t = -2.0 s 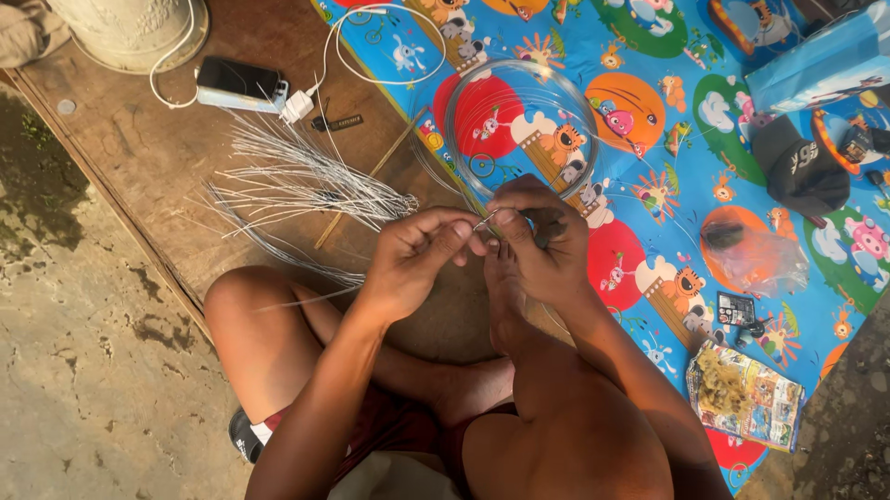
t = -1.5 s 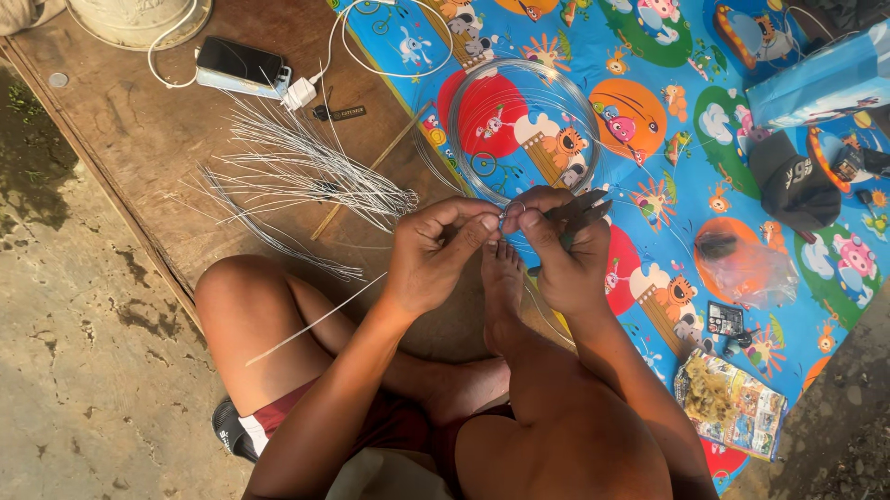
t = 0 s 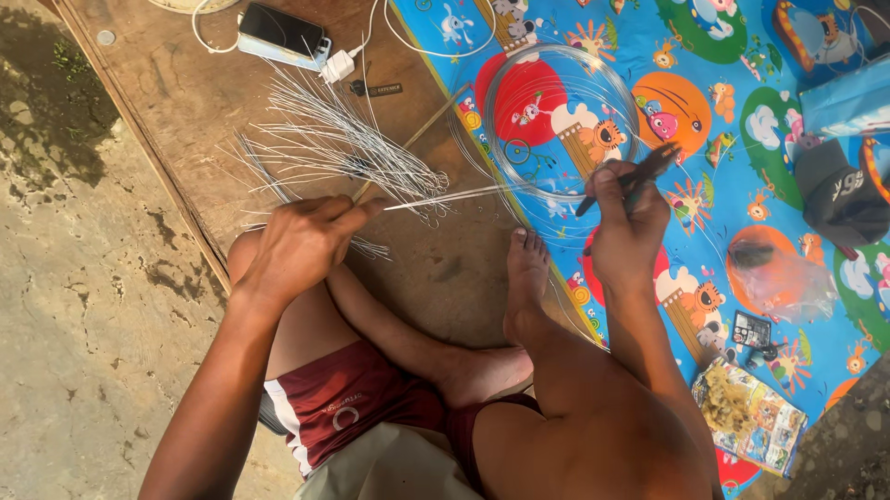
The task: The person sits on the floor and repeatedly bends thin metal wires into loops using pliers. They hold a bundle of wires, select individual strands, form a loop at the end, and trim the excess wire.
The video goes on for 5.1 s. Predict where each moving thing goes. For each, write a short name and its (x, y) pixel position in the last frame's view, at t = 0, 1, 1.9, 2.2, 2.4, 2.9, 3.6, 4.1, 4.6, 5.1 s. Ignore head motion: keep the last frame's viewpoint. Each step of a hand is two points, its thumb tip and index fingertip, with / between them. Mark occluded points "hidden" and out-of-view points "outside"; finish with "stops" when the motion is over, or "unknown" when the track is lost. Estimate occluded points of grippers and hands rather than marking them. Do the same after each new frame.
dark-handled pliers: (633, 178) (519, 225) (584, 324) (570, 320) (579, 317) (555, 249) (656, 286) (564, 222) (505, 247) (510, 235)
thin looped metal wire: (396, 207) (280, 199) (280, 199) (280, 199) (280, 199) hidden hidden hidden hidden hidden
long thin metal wire: hidden hidden (561, 289) (568, 293) (575, 290) (506, 191) (499, 198) (493, 204) (330, 159) (353, 128)
left hand: (342, 223)/(374, 201) (352, 193)/(339, 128) (386, 235)/(384, 213) (388, 232)/(388, 213) (390, 237)/(389, 219) (480, 238)/(490, 211) (434, 261)/(440, 246) (455, 206)/(469, 176) (250, 104)/(270, 97) (359, 157)/(399, 134)
right hand: (609, 174)/(604, 173) (511, 240)/(512, 232) (573, 330)/(589, 324) (569, 324)/(577, 316) (577, 313)/(581, 317) (544, 258)/(549, 240) (642, 293)/(638, 297) (541, 235)/(534, 231) (478, 251)/(466, 248) (480, 236)/(472, 235)

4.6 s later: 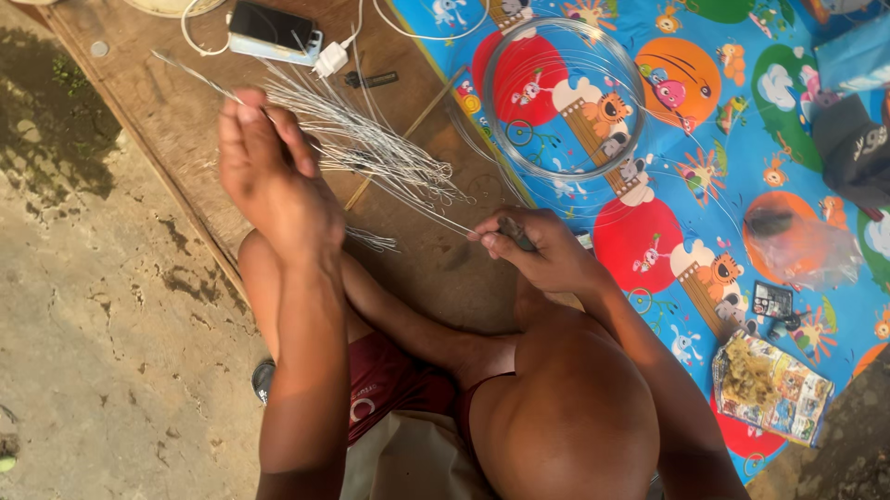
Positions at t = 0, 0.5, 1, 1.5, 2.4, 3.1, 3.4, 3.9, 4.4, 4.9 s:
dark-handled pliers: (515, 233) (519, 221) (501, 249) (507, 246) (498, 243) (507, 236) (504, 238) (499, 226) (503, 216) (497, 219)
long thin metal wire: (334, 157) (354, 124) (376, 149) (405, 147) (403, 142) (408, 149) (416, 148) (387, 145) (361, 117) (314, 99)
left hand: (250, 108)/(269, 99) (362, 153)/(400, 127) (386, 164)/(414, 163) (435, 188)/(464, 186) (430, 178)/(452, 169) (426, 174)/(454, 163) (444, 188)/(473, 184) (436, 192)/(461, 189) (437, 191)/(460, 187) (433, 188)/(454, 185)
right hand: (488, 239)/(476, 236) (489, 224)/(481, 223) (470, 258)/(462, 239) (473, 246)/(471, 236) (473, 246)/(467, 213) (478, 230)/(473, 226) (476, 237)/(477, 229) (473, 223)/(475, 215) (476, 213)/(476, 209) (472, 218)/(476, 222)

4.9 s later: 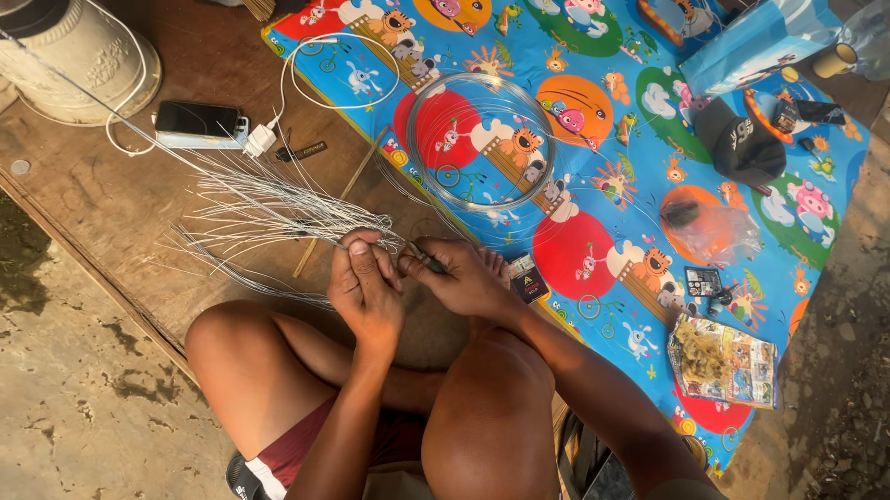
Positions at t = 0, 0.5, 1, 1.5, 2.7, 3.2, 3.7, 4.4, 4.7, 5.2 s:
dark-handled pliers: (428, 261) (435, 260) (434, 259) (432, 262) (453, 231) (493, 213) (507, 212) (511, 209) (502, 214) (481, 213)
long thin metal wire: (229, 185) (280, 191) (274, 186) (305, 167) (424, 266) (450, 246) (453, 249) (455, 262) (445, 268) (413, 252)
left hand: (358, 245)/(378, 239) (366, 240)/(387, 230) (373, 235)/(394, 227) (378, 230)/(398, 220) (417, 314)/(424, 299) (410, 318)/(422, 300) (415, 316)/(426, 303) (434, 323)/(433, 307) (419, 324)/(421, 306) (410, 285)/(394, 255)
right hand: (404, 265)/(410, 268) (411, 261)/(412, 264) (415, 262)/(420, 273) (413, 266)/(412, 277) (433, 249)/(416, 237) (468, 218)/(458, 208) (474, 211)/(469, 203) (473, 208)/(470, 203) (468, 214)/(464, 209) (453, 219)/(451, 214)

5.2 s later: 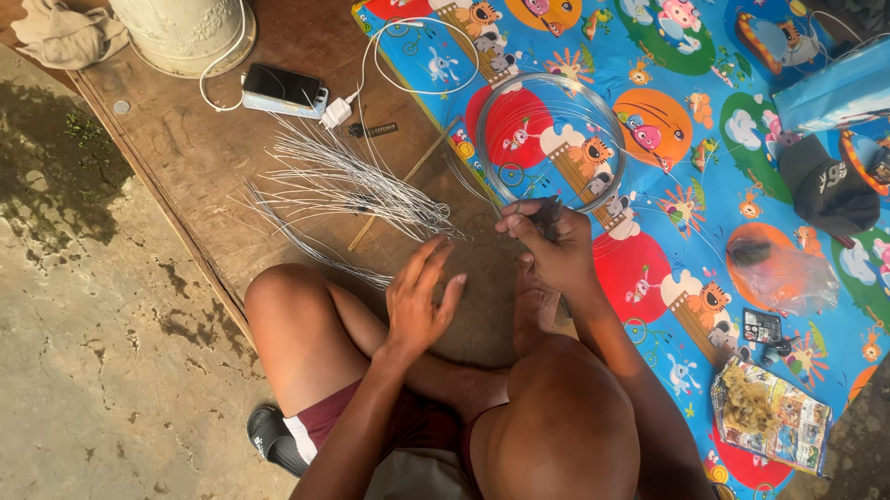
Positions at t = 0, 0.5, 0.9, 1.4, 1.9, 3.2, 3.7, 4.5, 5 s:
dark-handled pliers: (545, 217) (554, 214) (582, 214) (566, 230) (526, 233) (572, 263) (566, 248) (536, 239) (528, 259)
long thin metal wire: (470, 244) (438, 299) (481, 256) (478, 240) (469, 236) (480, 159) (518, 126) (571, 138) (575, 141)
left hand: (462, 276)/(451, 244) (482, 263)/(501, 223) (468, 278)/(482, 247) (445, 251)/(428, 200) (429, 245)/(450, 235) (438, 209)/(443, 198) (451, 212)/(449, 200) (486, 242)/(480, 227) (473, 241)/(477, 242)
right hand: (517, 218)/(515, 212) (523, 216)/(526, 210) (546, 209)/(539, 206) (529, 222)/(528, 219) (517, 230)/(504, 206) (609, 245)/(546, 240) (556, 253)/(560, 209) (513, 258)/(549, 211) (508, 268)/(539, 230)

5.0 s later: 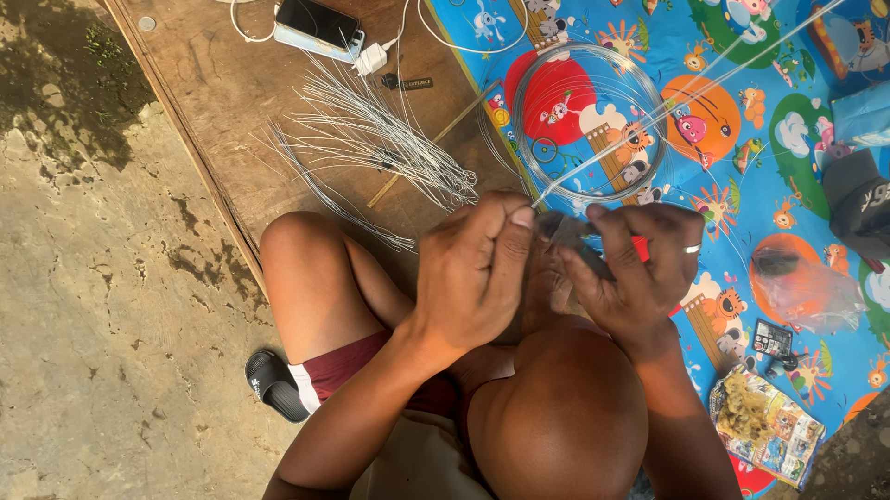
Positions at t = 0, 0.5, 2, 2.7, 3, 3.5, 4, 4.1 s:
long thin metal wire: (661, 114) (672, 141) (671, 142) (663, 158) (658, 154) (666, 133) stops
left hand: (524, 212)/(527, 214) (526, 220)/(529, 214) (518, 234)/(532, 258) (529, 223)/(527, 221) (530, 219)/(524, 221) (530, 217)/(521, 220) (530, 223)/(524, 228) (529, 225)/(523, 229)
right hand: (549, 246)/(592, 209) (556, 247)/(604, 202) (557, 242)/(602, 205) (573, 271)/(547, 229) (569, 264)/(543, 229) (569, 260)/(541, 231) stops

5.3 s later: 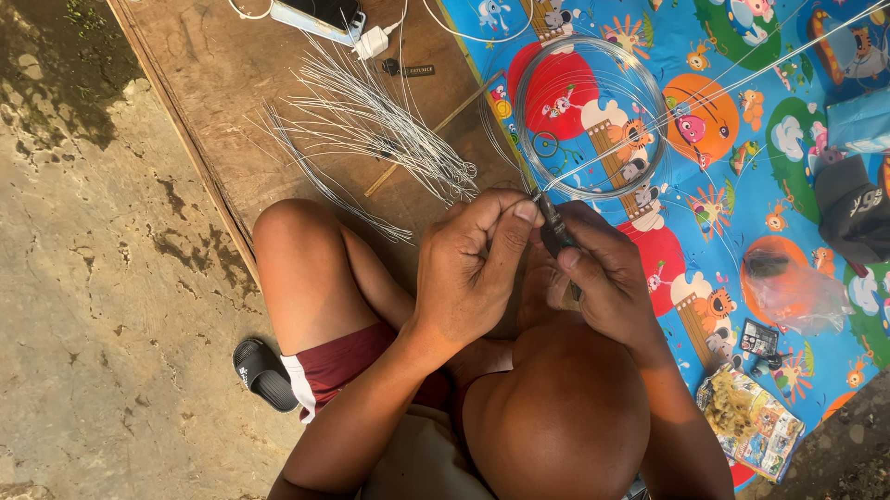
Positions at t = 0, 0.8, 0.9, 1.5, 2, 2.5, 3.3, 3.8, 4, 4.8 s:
dark-handled pliers: (556, 231) (557, 229) (551, 227) (563, 218) (589, 206) (562, 239) (539, 244) (526, 242) (524, 242) (526, 225)
long thin metal wire: (674, 114) (646, 122) (638, 119) (454, 76) (514, 197) (524, 239) (488, 287) (481, 297) stops
left hand: (527, 207)/(534, 211) (526, 207)/(534, 211) (520, 207)/(531, 215) (500, 187)/(518, 189) (539, 268)/(546, 242) (528, 238)/(536, 229) (509, 245)/(505, 240) (490, 245)/(481, 246) (491, 244)/(479, 245) (484, 241)/(475, 244)
right hand: (564, 253)/(537, 221) (569, 247)/(548, 235) (564, 247)/(539, 231) (532, 236)/(537, 216) (567, 212)/(565, 210) (540, 242)/(548, 222) (514, 250)/(521, 229) (504, 254)/(512, 230) (502, 254)/(508, 230) (501, 244)/(497, 253)

